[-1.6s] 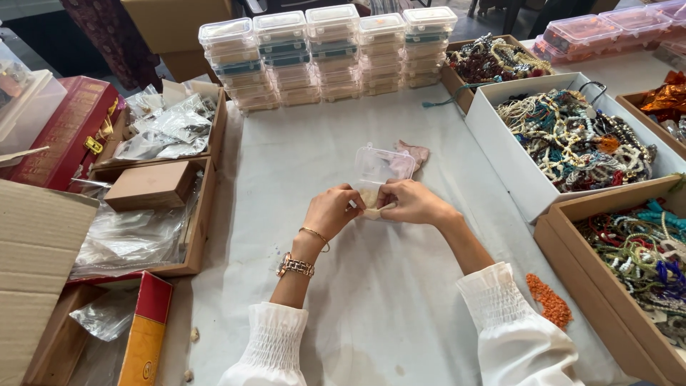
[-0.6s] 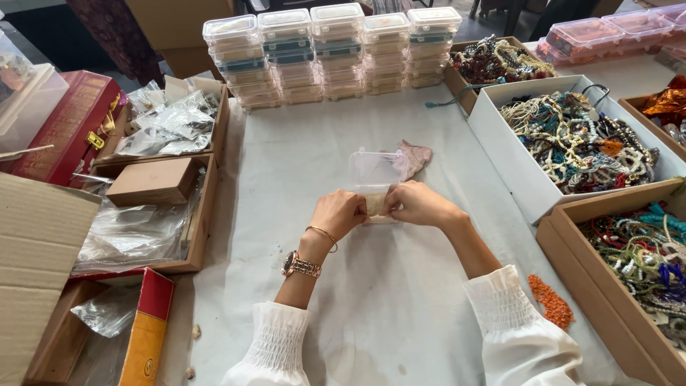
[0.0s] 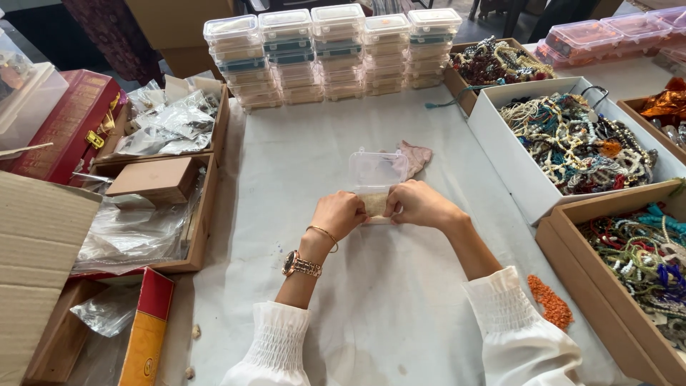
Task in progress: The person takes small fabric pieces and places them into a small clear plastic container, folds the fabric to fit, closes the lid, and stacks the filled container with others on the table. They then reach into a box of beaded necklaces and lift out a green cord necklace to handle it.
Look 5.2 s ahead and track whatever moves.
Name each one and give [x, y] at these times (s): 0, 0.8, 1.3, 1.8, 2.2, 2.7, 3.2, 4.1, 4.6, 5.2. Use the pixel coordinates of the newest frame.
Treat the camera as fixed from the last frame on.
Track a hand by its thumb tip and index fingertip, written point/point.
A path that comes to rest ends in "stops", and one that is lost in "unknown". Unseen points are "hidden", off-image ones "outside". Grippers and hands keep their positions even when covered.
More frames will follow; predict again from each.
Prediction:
left hand: [365, 217]/[361, 217] [361, 228]/[360, 219] [360, 214]/[363, 203] [360, 213]/[356, 202] [365, 217]/[355, 214] [362, 213]/[356, 211] [368, 219]/[358, 215] [369, 194]/[361, 186] [373, 204]/[361, 195] [368, 206]/[364, 206]
right hand: [396, 221]/[388, 214] [396, 217]/[385, 214] [396, 219]/[385, 216] [395, 221]/[385, 216] [395, 223]/[389, 214] [392, 214]/[385, 208] [396, 215]/[389, 207] [392, 192]/[388, 186] [393, 202]/[392, 192] [394, 202]/[392, 197]

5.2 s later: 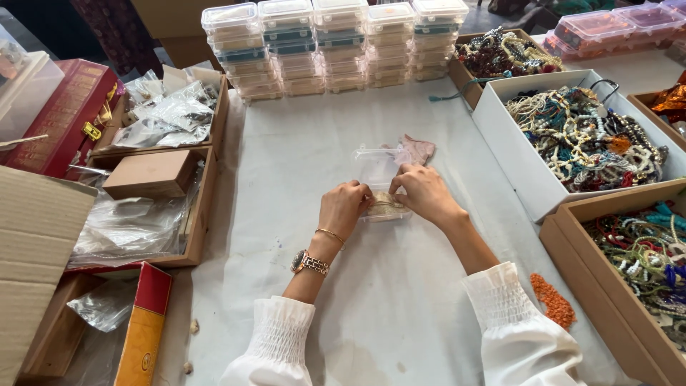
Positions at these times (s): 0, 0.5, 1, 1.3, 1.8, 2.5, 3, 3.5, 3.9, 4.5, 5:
small clear plastic container: [383, 202] [382, 201] [374, 202] [373, 203] [379, 198] [370, 158] [384, 162] [383, 162] [396, 155] [403, 156] [390, 153]
beige fabric piece: [383, 204] [385, 203] [379, 205] [376, 203] [374, 190] [371, 166] [386, 166] [386, 166] [403, 160] [411, 160] [397, 156]
left hand: [370, 200]/[366, 201] [363, 204]/[357, 191] [358, 176]/[349, 179] [359, 200]/[353, 185] [376, 212]/[371, 181] [360, 155]/[365, 144] [386, 180]/[379, 146] [388, 180]/[376, 146] [405, 216]/[396, 141] [406, 204]/[401, 151] [383, 178]/[379, 137]
right hand: [397, 197]/[394, 191] [404, 195]/[409, 169] [407, 186]/[399, 180] [398, 190]/[386, 185] [394, 181]/[389, 177] [402, 144]/[393, 129] [393, 165]/[393, 124] [395, 167]/[392, 126] [415, 143]/[417, 104] [426, 135]/[417, 103] [434, 128]/[416, 112]

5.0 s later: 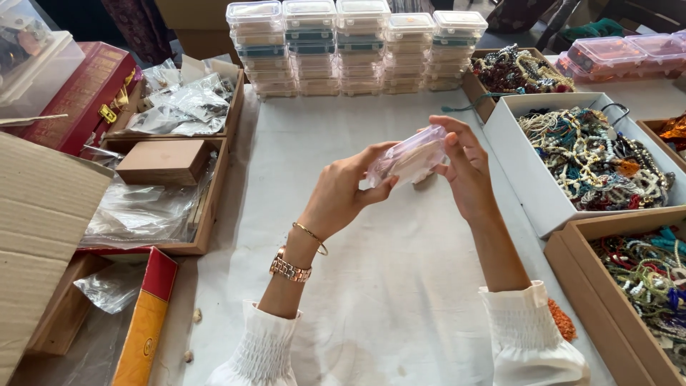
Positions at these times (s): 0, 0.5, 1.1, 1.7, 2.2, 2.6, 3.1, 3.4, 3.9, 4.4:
small clear plastic container: [408, 158] [402, 161] [401, 161] [384, 185] [382, 196] [378, 196] [368, 199] [365, 200] [369, 195] [376, 195]
beige fabric piece: [413, 162] [401, 165] [400, 166] [384, 189] [381, 196] [379, 196] [369, 201] hidden hidden hidden
pale pink cloth: hidden hidden hidden hidden [428, 163] [427, 163] [381, 191] [373, 191] [384, 189] [370, 195]
left hand: [399, 183]/[397, 141] [376, 155]/[381, 132] [374, 153]/[383, 131] [363, 198]/[360, 176] [371, 209]/[368, 190] [369, 206]/[366, 187] [370, 215]/[361, 189] [365, 214]/[359, 186] [369, 220]/[348, 170] [365, 215]/[345, 170]
right hand: [453, 137]/[435, 119] [437, 142]/[429, 124] [435, 141]/[426, 131] [408, 181]/[401, 154] [414, 193]/[418, 166] [414, 189]/[412, 174] [392, 194]/[385, 184] [368, 207]/[365, 199] [365, 211]/[370, 186] [349, 234]/[358, 190]

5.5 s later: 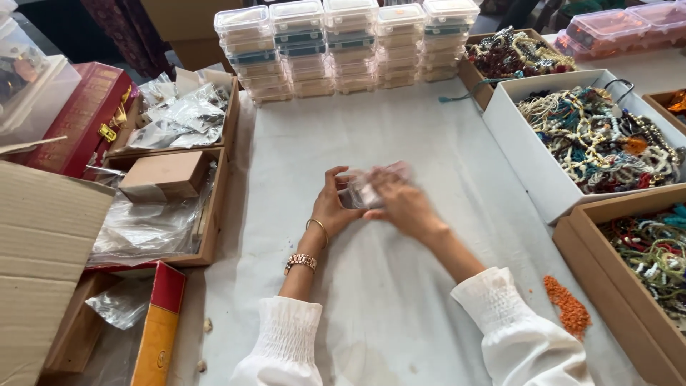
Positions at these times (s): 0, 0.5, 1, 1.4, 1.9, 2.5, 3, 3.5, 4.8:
pale pink cloth: [381, 182] [391, 180] [382, 180] [374, 191] [377, 191] [397, 181] [391, 185] [394, 183] [378, 181]
right hand: [364, 223]/[373, 175] [368, 218]/[377, 172] [365, 220]/[371, 173] [358, 233]/[363, 183] [362, 233]/[369, 182] [369, 216]/[387, 171] [367, 219]/[386, 175] [370, 213]/[391, 171] [355, 222]/[363, 174]

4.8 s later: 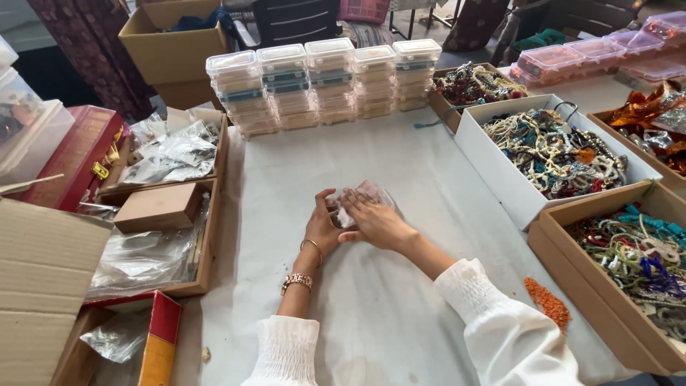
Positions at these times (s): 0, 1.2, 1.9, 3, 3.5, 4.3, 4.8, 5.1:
small clear plastic container: [362, 207] [346, 199] [360, 24] [383, 47] stops
pale pink cloth: [360, 200] [466, 206] stops
bunch of green, cream and maroon necklaces: [635, 258] [635, 258] [635, 258] [635, 258] [635, 258] [635, 258] [640, 231] [649, 245]
left hand: [357, 228]/[331, 191] [353, 212]/[323, 190] [358, 217]/[348, 204] [359, 217]/[349, 205] [362, 223]/[353, 208] [383, 233]/[374, 214] [395, 241]/[384, 219] [395, 243]/[385, 221]
right hand: [341, 240]/[345, 195] [371, 190]/[358, 178] [379, 35]/[378, 29] [358, 88]/[351, 63] [437, 288]/[418, 266] [683, 271]/[685, 259] [663, 227]/[667, 216] [645, 271]/[664, 250]

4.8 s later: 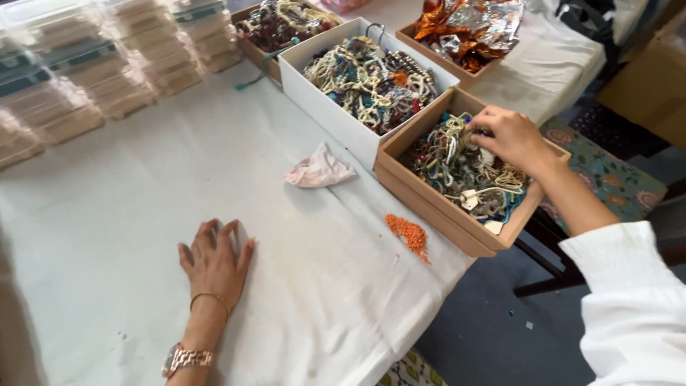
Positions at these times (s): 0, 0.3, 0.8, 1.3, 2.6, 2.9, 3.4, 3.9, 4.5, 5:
bunch of green, cream and maroon necklaces: [456, 150] [463, 162] [496, 122] [462, 167] [462, 168] [477, 162] [474, 173] [481, 160] [478, 171] [472, 175]
right hand: [469, 143]/[470, 131] [465, 186]/[473, 163] [530, 110]/[525, 88] [478, 153]/[474, 141] [480, 160]/[475, 153] [501, 118]/[495, 112] [484, 195]/[475, 175] [514, 141]/[499, 120] [495, 156]/[490, 147] [517, 127]/[511, 116]

